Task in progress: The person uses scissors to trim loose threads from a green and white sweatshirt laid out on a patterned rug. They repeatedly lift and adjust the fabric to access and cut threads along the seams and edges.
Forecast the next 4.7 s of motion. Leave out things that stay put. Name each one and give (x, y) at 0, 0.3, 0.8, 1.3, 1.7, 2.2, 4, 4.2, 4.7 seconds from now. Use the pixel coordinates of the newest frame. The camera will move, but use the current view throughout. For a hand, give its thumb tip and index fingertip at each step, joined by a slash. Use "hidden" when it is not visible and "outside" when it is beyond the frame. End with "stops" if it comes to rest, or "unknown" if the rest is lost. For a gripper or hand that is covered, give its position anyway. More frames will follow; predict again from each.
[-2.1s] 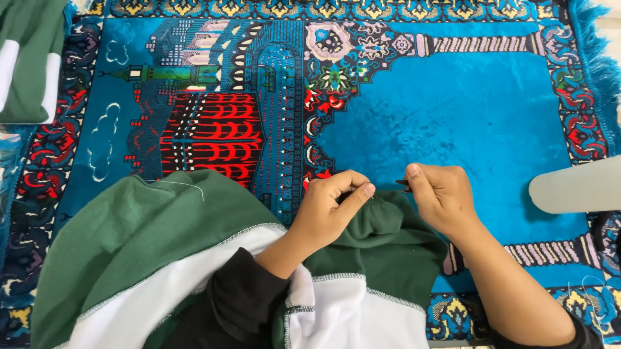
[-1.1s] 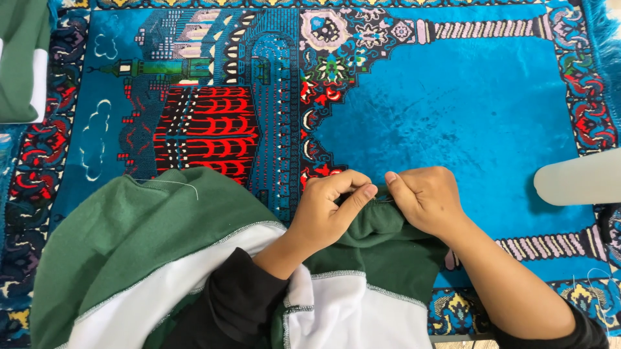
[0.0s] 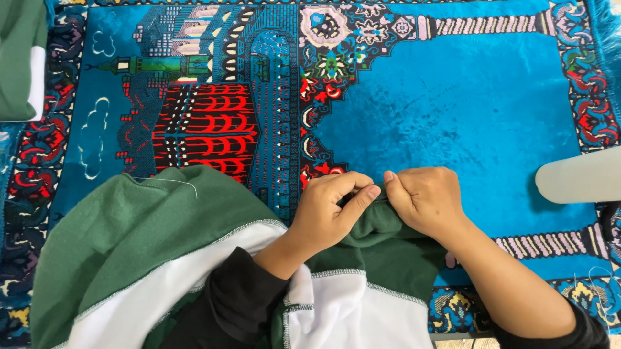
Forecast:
green and white sweatshirt: (243, 262) (242, 263) (242, 262) (241, 262) (221, 255) (220, 254) (236, 264) (235, 262) (220, 263)
black thread snips: (385, 196) hidden hidden hidden (409, 169) (419, 197) hidden (532, 258) (408, 234)
left hand: (373, 187)/(376, 198) (374, 188)/(376, 197) (374, 188)/(378, 193) (375, 188)/(380, 189) (364, 173)/(367, 178) (376, 181)/(380, 186) (389, 271)/(388, 246) (388, 296)/(398, 248) (386, 232)/(336, 238)
right hand: (389, 169)/(415, 205) (391, 171)/(414, 206) (388, 171)/(414, 207) (389, 171)/(414, 207) (416, 162)/(396, 182) (379, 188)/(377, 176) unknown

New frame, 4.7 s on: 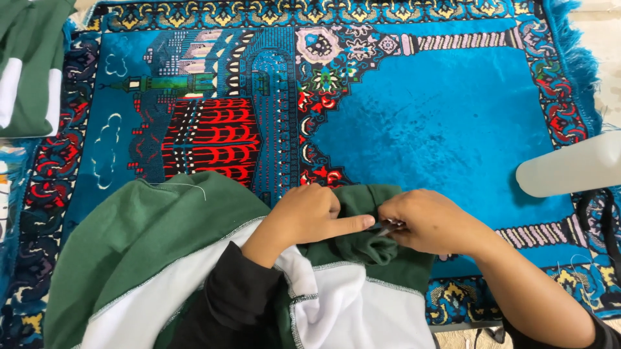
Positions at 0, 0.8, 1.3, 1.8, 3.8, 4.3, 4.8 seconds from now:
green and white sweatshirt: (213, 257) (214, 254) (215, 256) (216, 254) (264, 282) (252, 285) (223, 311)
black thread snips: (390, 226) (443, 179) (436, 176) (398, 197) (388, 167) (361, 264) (357, 275)
left hand: (367, 221)/(322, 231) (356, 190)/(360, 158) (348, 171)/(358, 184) (343, 158)/(336, 194) unknown
right hand: (394, 227)/(399, 231) (403, 184)/(429, 196) (397, 180)/(424, 194) (378, 188)/(405, 202) (373, 168)/(390, 174) (375, 309)/(359, 266) (378, 333)/(358, 270)

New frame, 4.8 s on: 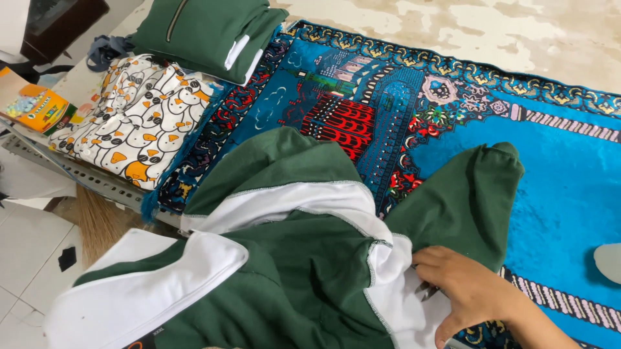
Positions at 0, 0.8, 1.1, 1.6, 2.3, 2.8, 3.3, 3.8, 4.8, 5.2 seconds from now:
green and white sweatshirt: (301, 262) (341, 165) (329, 93) (328, 124) (378, 180) (388, 166) (422, 205) (414, 198) (407, 192) (404, 198)
black thread snips: (427, 289) (492, 144) (516, 90) (536, 144) (557, 203) hidden hidden hidden (430, 131) (446, 164)
left hand: (6, 271)/outside outside (230, 25)/outside (243, 180)/(248, 165) (276, 249)/(254, 224) (210, 224)/(192, 205) (323, 220)/(304, 192) (264, 155)/(265, 167) (254, 166)/(254, 175) (248, 169)/(247, 178)
right hand: (433, 348)/(426, 287) (593, 91)/(594, 97) (509, 86)/(506, 93) (376, 192)/(375, 186) (535, 199)/(555, 211) (482, 268)/(494, 279) (528, 275)/(564, 277) (422, 252)/(436, 251) (414, 136)/(422, 136) (435, 165)/(439, 166)

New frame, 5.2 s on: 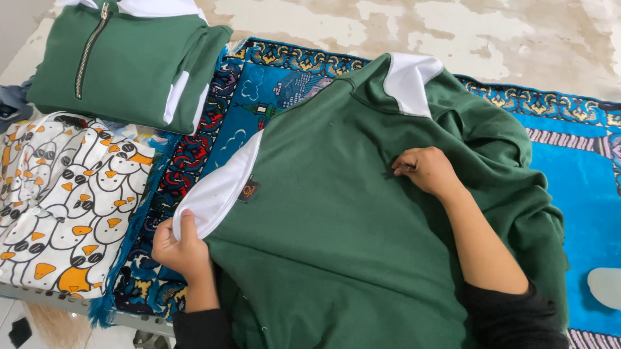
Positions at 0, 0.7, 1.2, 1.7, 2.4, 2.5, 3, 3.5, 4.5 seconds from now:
black thread snips: (408, 168) (444, 160) (404, 187) (428, 157) (422, 161) (420, 168) (421, 149) (333, 120) (378, 224)
left hand: (186, 211)/(187, 223) (183, 211)/(183, 224) (184, 210)/(185, 224) (185, 211)/(185, 223) (185, 210)/(186, 223) (184, 210)/(185, 222) (184, 209)/(185, 221) (182, 208)/(184, 220) (189, 198)/(191, 209)
right hand: (396, 169)/(401, 171) (405, 176)/(440, 176) (387, 207)/(414, 194) (400, 171)/(427, 173) (402, 177)/(424, 173) (398, 190)/(421, 180) (395, 160)/(417, 163) (325, 131)/(338, 127) (358, 225)/(376, 227)

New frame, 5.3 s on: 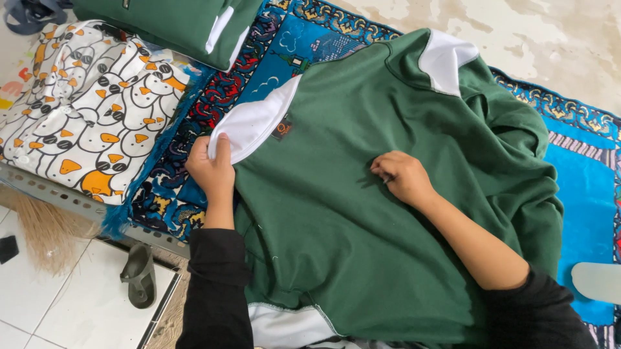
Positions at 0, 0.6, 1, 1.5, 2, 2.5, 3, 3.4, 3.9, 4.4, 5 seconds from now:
green and white sweatshirt: (378, 199) (372, 199) (376, 196) (377, 191) (375, 198) (378, 192) (380, 177) (379, 179) (376, 180) stops
black thread snips: (386, 177) (362, 170) (399, 167) (402, 148) (328, 157) (298, 120) (281, 119) (259, 143) (285, 225) (296, 215) (294, 273)
right hand: (375, 170)/(388, 179) (359, 161)/(363, 168) (376, 168)/(400, 174) (375, 149)/(391, 162) (321, 145)/(328, 155) (275, 119)/(295, 131) (267, 121)/(274, 128) (246, 133)/(260, 144) (258, 226)/(286, 226) (265, 225)/(292, 228) (269, 260)/(292, 263)

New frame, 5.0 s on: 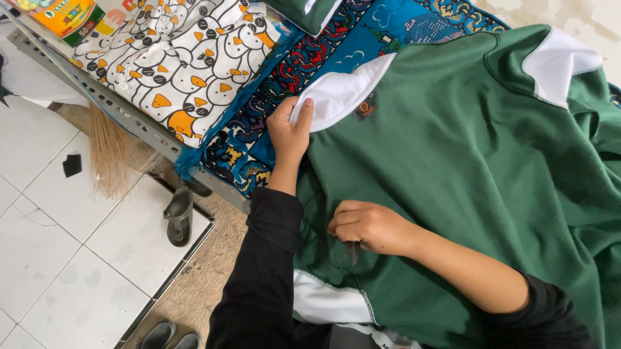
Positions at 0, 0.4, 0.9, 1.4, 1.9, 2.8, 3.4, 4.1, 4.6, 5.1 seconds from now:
green and white sweatshirt: (451, 179) (453, 179) (454, 181) (458, 191) (454, 208) (415, 264) (415, 264) (480, 260) (504, 238) (501, 149)
black thread snips: (353, 249) (352, 218) (376, 201) (385, 194) (382, 193) (306, 232) (220, 211) (469, 238) outside hidden
left hand: (308, 101)/(308, 108) (307, 102)/(307, 105) (333, 197)/(332, 191) (226, 207)/(225, 207) (279, 246)/(281, 243) (154, 307)/(158, 312) (185, 292)/(159, 277) (244, 247)/(247, 242) (304, 238)/(275, 226) (303, 17)/(286, 30)
right hand: (331, 230)/(352, 238) (328, 204)/(350, 216) (353, 204)/(373, 210) (356, 199)/(384, 206) (355, 200)/(381, 207) (277, 241)/(307, 239) (209, 235)/(227, 232) (435, 222)/(458, 245) outside outside

